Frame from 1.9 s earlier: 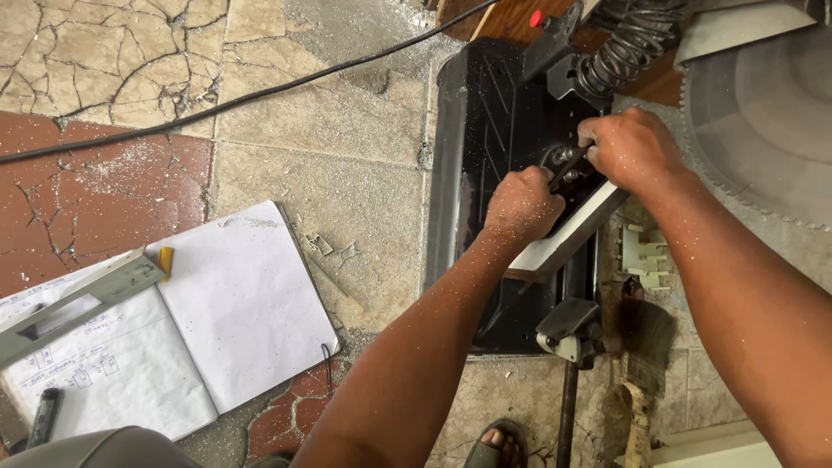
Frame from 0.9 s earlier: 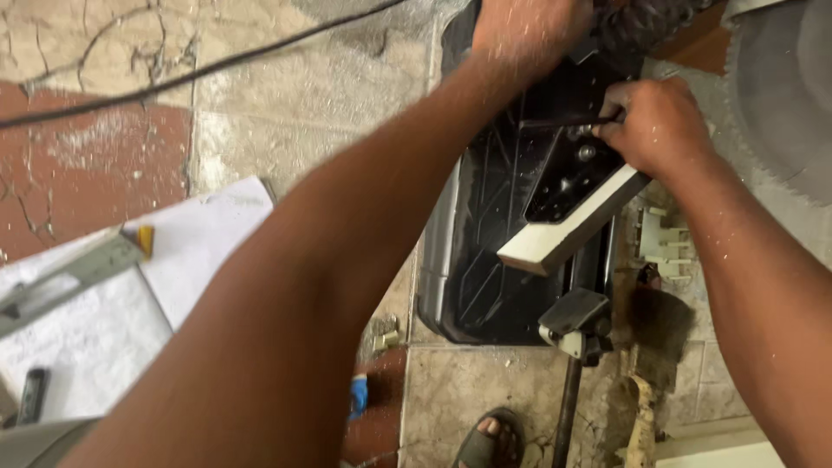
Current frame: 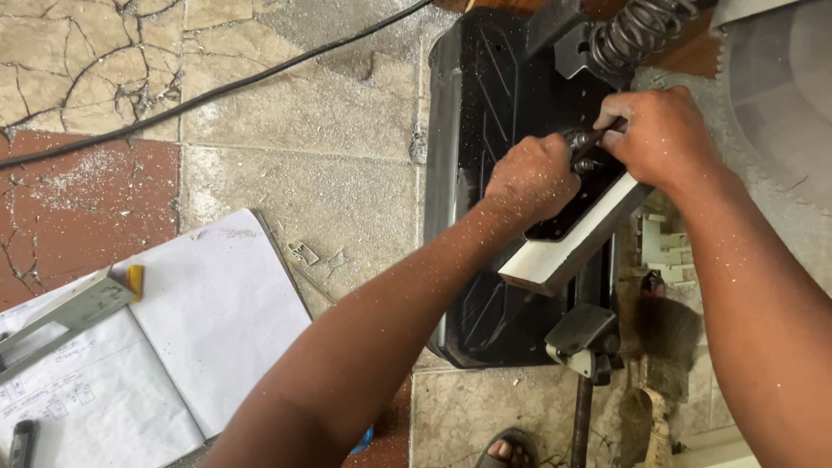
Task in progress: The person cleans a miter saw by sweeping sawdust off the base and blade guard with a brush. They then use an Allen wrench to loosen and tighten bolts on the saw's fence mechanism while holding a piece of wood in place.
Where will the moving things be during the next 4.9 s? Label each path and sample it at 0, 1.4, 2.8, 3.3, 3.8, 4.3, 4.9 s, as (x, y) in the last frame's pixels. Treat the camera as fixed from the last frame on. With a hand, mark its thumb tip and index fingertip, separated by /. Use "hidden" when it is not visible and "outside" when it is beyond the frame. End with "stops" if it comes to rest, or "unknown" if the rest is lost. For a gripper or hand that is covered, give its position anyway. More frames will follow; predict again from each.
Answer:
black Allen wrench: (585, 146) (583, 101) (583, 177) (568, 166) (556, 153) (580, 169) (572, 154)
left hand: (569, 178)/(552, 158) (561, 74)/outside (573, 208)/(563, 196) (545, 182)/(548, 173) (528, 141)/(523, 133) (566, 197)/(549, 171) (556, 167)/(550, 159)
right hand: (607, 143)/(604, 128) (602, 131)/(610, 120) (609, 170)/(589, 161) (611, 160)/(590, 168) (598, 172)/(588, 155) (613, 165)/(592, 155) (611, 169)/(595, 156)

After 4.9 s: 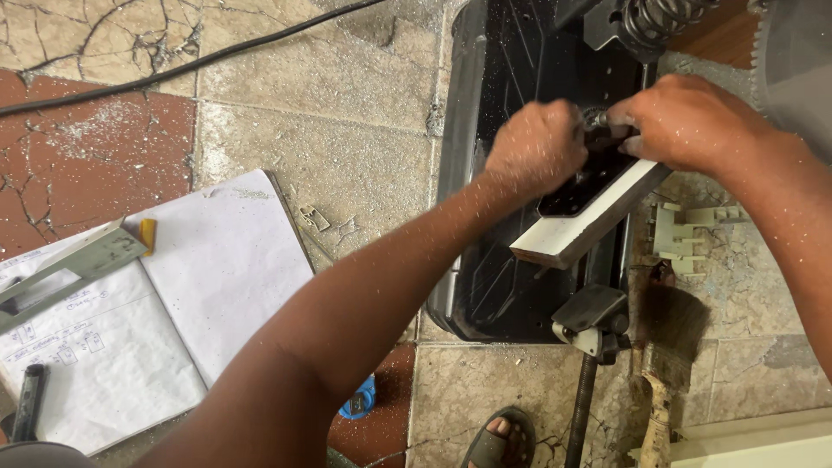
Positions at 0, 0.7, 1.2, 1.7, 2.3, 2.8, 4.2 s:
black Allen wrench: (594, 134) (599, 124) (608, 123) (605, 135) (601, 128) (604, 121) (603, 116)
left hand: (577, 146)/(571, 137) (584, 97)/(587, 69) (592, 90)/(592, 73) (581, 168)/(563, 141) (585, 171)/(567, 161) (572, 142)/(575, 136) (575, 116)/(574, 101)
right hand: (634, 151)/(618, 137) (612, 152)/(630, 131) (617, 144)/(632, 119) (627, 131)/(620, 117) (629, 119)/(618, 105) (622, 127)/(617, 111) (634, 141)/(621, 116)

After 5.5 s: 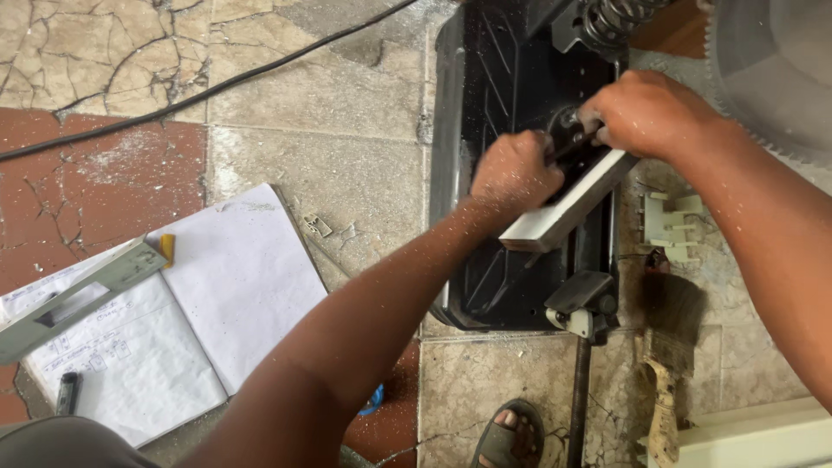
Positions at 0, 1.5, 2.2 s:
left hand: (552, 172)/(546, 159) (543, 135)/(528, 135) (554, 144)/(543, 136)
right hand: (608, 138)/(588, 131) (576, 163)/(585, 149) (590, 158)/(597, 146)

